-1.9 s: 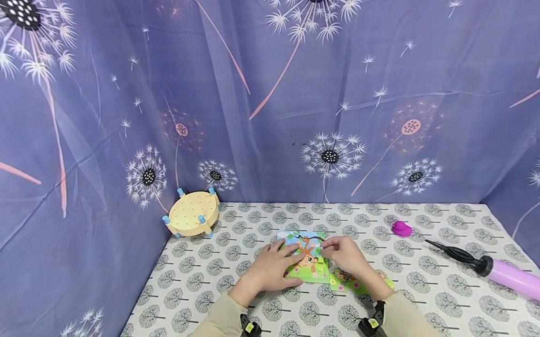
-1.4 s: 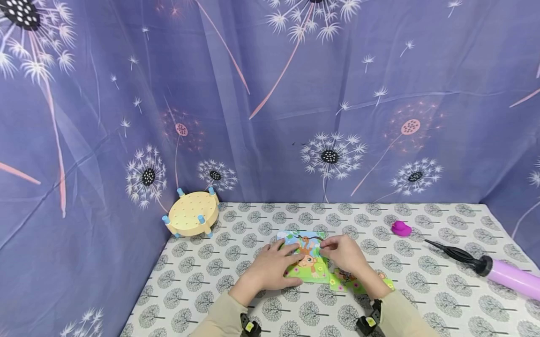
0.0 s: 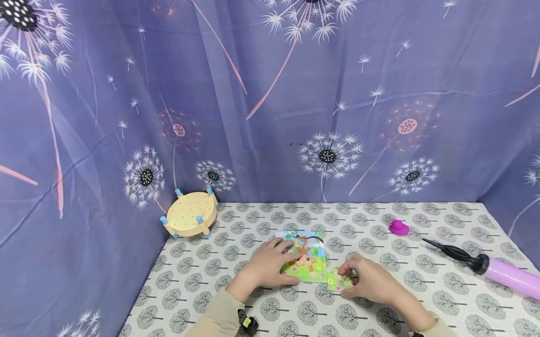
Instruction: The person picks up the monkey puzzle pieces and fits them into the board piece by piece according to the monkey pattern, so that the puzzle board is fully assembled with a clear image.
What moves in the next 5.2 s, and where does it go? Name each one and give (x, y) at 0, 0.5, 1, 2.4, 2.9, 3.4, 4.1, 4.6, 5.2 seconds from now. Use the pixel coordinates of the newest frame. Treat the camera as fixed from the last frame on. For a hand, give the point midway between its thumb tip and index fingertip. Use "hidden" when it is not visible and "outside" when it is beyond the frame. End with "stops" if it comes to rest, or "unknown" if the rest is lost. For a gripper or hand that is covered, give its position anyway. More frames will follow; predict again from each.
green puzzle piece with yellow flower: (336, 280) (337, 281) (337, 281) (295, 264) (284, 263) stops
left hand: (306, 266) (296, 265) (293, 264) (290, 259) unknown
right hand: (342, 287) (343, 288) (342, 286) (303, 260) (291, 263) (291, 262) (325, 257) (354, 266) (361, 287)

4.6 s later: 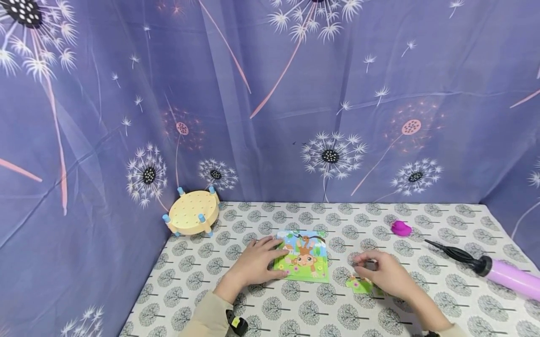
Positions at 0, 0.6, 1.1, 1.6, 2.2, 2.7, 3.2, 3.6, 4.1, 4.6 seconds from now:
green puzzle piece with pink flower: (360, 286) (361, 285) (361, 284) (353, 279) (323, 269) (302, 267) stops
right hand: (356, 267) (363, 287) (364, 287) (361, 275) (331, 263) (308, 263) (305, 263) (309, 264) (318, 263) (356, 263)

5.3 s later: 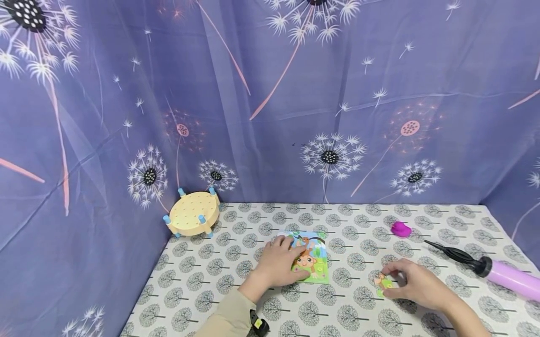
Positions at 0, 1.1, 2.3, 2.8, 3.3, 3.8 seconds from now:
green puzzle piece with monkey arm: (385, 285) (384, 284) (333, 267) (319, 265) stops
right hand: (385, 285) (381, 284) (336, 259) (318, 260) stops

